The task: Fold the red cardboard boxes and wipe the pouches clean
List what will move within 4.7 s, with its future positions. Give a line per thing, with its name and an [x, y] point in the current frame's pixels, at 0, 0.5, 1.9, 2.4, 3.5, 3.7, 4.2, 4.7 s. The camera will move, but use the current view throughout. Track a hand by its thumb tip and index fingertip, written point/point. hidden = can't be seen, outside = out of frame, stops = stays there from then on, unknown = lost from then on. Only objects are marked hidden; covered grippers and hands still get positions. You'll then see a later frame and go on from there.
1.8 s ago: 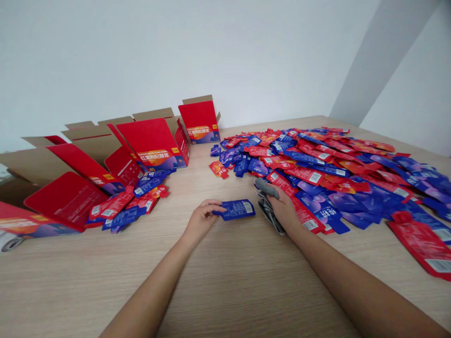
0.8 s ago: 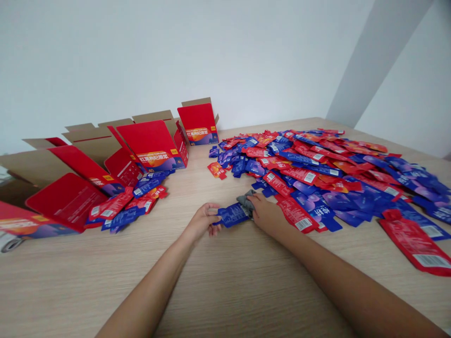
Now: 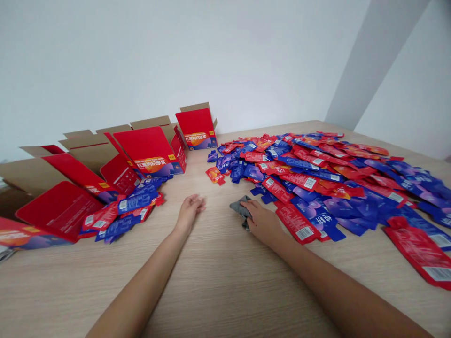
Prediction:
grey cloth: [241, 209] [242, 207] [249, 205] [249, 210] [245, 210] [244, 210] [246, 208] [244, 205]
red and orange pouch: [215, 176] [215, 171] [224, 213] [226, 213] [165, 188] [140, 201] stops
blue pouch: hidden hidden hidden hidden hidden hidden [232, 173] [227, 206]
left hand: [201, 197]/[199, 195] [221, 180]/[217, 181] [214, 213]/[216, 219] [220, 223]/[220, 225] [169, 201]/[169, 203] [198, 205]/[197, 201] [237, 180]/[238, 174] [226, 218]/[229, 223]
right hand: [250, 218]/[241, 203] [251, 216]/[242, 202] [259, 213]/[252, 199] [254, 212]/[246, 195] [255, 217]/[246, 202] [254, 216]/[245, 201] [255, 214]/[246, 199] [252, 216]/[241, 199]

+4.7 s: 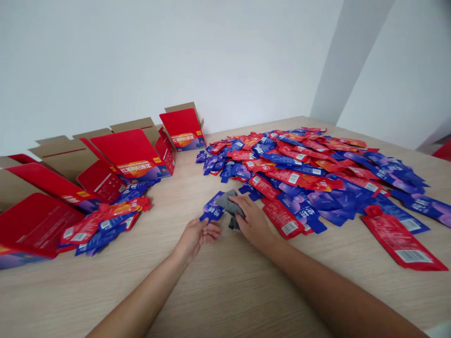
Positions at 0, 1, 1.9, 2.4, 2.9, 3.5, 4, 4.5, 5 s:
grey cloth: [230, 206] [237, 206] [230, 206] [211, 229] [232, 208] [232, 209] [233, 207] [223, 210] [233, 208]
blue pouch: [214, 207] [217, 224] [219, 219] [221, 220] [208, 225] [103, 222] stops
blue pouch: hidden hidden hidden hidden hidden hidden [226, 172] [216, 224] [221, 228]
left hand: [212, 219]/[216, 224] [208, 235]/[209, 237] [204, 229]/[200, 221] [214, 236]/[213, 231] [204, 231]/[202, 231] [205, 204]/[204, 199] [228, 179]/[228, 176] [211, 228]/[212, 235] [212, 237]/[210, 241]
right hand: [238, 215]/[227, 199] [245, 214]/[234, 203] [239, 216]/[229, 199] [220, 242]/[207, 223] [241, 216]/[232, 204] [242, 214]/[232, 201] [242, 214]/[232, 200] [232, 223]/[220, 205] [242, 216]/[232, 201]

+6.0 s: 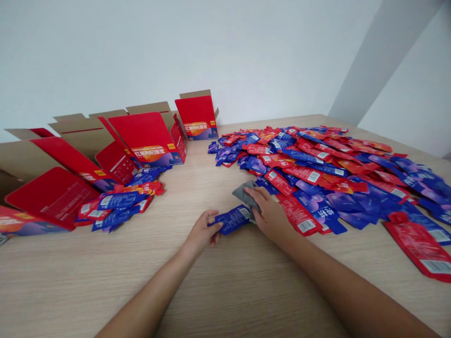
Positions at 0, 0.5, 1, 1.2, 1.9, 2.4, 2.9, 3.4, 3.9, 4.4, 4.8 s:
grey cloth: [246, 196] [242, 203] [242, 204] [240, 204] [241, 196] [259, 197] [240, 202] [228, 216] [242, 201] [249, 201] [257, 202]
blue pouch: [231, 220] [227, 220] [155, 180] [165, 210] stops
blue pouch: hidden hidden hidden hidden [227, 153] [243, 186] [236, 226] [237, 226] [233, 224] [230, 218] [231, 218]
left hand: [224, 223]/[219, 213] [221, 219]/[219, 214] [170, 191]/[168, 192] [200, 193]/[195, 188] [236, 161]/[232, 152] [245, 209]/[248, 199] [231, 234]/[225, 227] [232, 229]/[226, 219] [231, 232]/[225, 226] [223, 224]/[223, 220] [214, 230]/[220, 214]
right hand: [254, 209]/[243, 190] [252, 214]/[243, 199] [253, 216]/[242, 198] [251, 214]/[241, 198] [251, 207]/[241, 191] [261, 196]/[256, 183] [250, 213]/[239, 198] [240, 230]/[226, 209] [254, 212]/[244, 195] [256, 208]/[247, 193] [259, 200]/[252, 187]

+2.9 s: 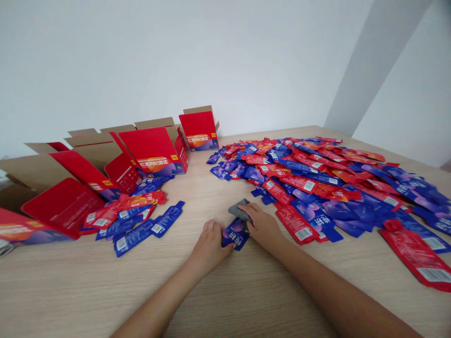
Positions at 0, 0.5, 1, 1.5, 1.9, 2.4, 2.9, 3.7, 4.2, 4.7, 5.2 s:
grey cloth: [240, 210] [228, 225] [242, 210] [249, 210] [256, 210] [224, 235] [245, 212] [243, 210] [242, 207] [251, 203] [240, 210]
blue pouch: [168, 219] [168, 219] [168, 219] [168, 219] [168, 219] [168, 219] [160, 223] [147, 205] stops
blue pouch: [236, 234] [237, 234] [233, 232] [230, 226] [231, 226] [234, 229] [189, 206] [165, 186] stops
blue pouch: hidden hidden hidden hidden hidden hidden hidden [223, 171] [223, 170] [232, 210] [228, 219]
left hand: [231, 243]/[226, 236] [232, 238]/[227, 227] [231, 240]/[226, 234] [223, 232]/[223, 229] [215, 239]/[221, 223] [221, 234]/[214, 224] [188, 216]/[183, 205] [183, 193]/[181, 192] [238, 177]/[229, 171] [229, 233]/[236, 224] [224, 236]/[217, 225]
right hand: [250, 222]/[239, 207] [240, 238]/[227, 218] [254, 221]/[244, 204] [256, 217]/[247, 202] [259, 209]/[252, 196] [233, 252]/[217, 232] [256, 222]/[247, 207] [252, 222]/[244, 206] [251, 218]/[242, 203] [258, 209]/[250, 195] [248, 221]/[241, 206]

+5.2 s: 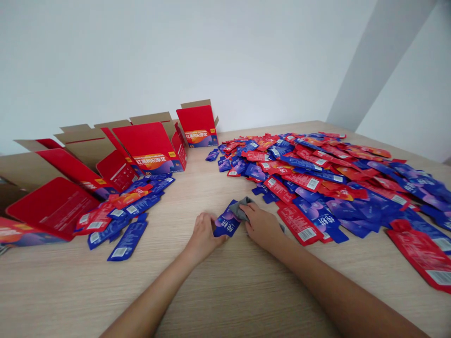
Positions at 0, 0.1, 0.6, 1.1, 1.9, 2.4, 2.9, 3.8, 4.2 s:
grey cloth: [240, 209] [241, 209] [232, 219] [254, 205] [222, 230] [230, 226] [248, 209] [245, 204] [245, 204]
blue pouch: [228, 220] [226, 218] [228, 228] [229, 218] [237, 222] [234, 221] [224, 219] [153, 183] [153, 183]
left hand: [223, 236]/[216, 225] [224, 233]/[216, 221] [227, 230]/[222, 227] [211, 223]/[215, 222] [220, 236]/[216, 232] [223, 229]/[217, 231] [212, 222]/[206, 224] [240, 177]/[234, 172] [228, 178]/[228, 176]
right hand: [248, 220]/[240, 205] [249, 220]/[242, 204] [244, 226]/[234, 212] [260, 210]/[253, 195] [233, 248]/[221, 225] [241, 239]/[228, 221] [260, 218]/[252, 203] [255, 215]/[247, 200] [255, 214]/[247, 199]

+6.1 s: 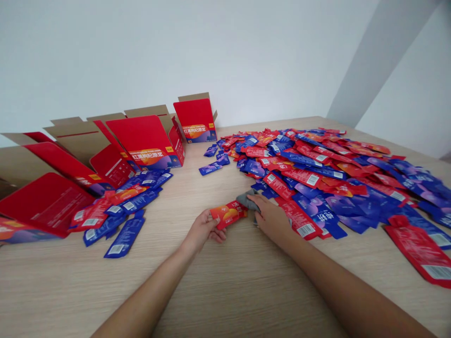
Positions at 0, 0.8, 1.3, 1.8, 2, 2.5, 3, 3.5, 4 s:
grey cloth: [247, 201] [259, 201] [232, 212] [246, 201] [246, 202] [244, 199] [253, 195] [226, 217] [228, 215]
red and orange pouch: [228, 214] [221, 210] [230, 212] [218, 210] [172, 186] [150, 189] stops
blue pouch: [211, 168] [211, 168] [211, 168] [211, 168] [211, 168] [211, 168] [226, 182] [240, 222] [237, 216]
left hand: [224, 220]/[220, 216] [208, 208]/[207, 206] [227, 221]/[221, 206] [215, 216]/[215, 205] [176, 196]/[169, 190] [207, 179]/[201, 168] [216, 187]/[218, 190] [228, 223]/[226, 218] [227, 222]/[226, 215]
right hand: [258, 211]/[248, 195] [262, 203]/[255, 190] [241, 226]/[230, 205] [257, 211]/[249, 196] [257, 212]/[250, 196] [253, 209]/[246, 193] [257, 201]/[252, 185] [236, 233]/[224, 215] [238, 230]/[226, 214]

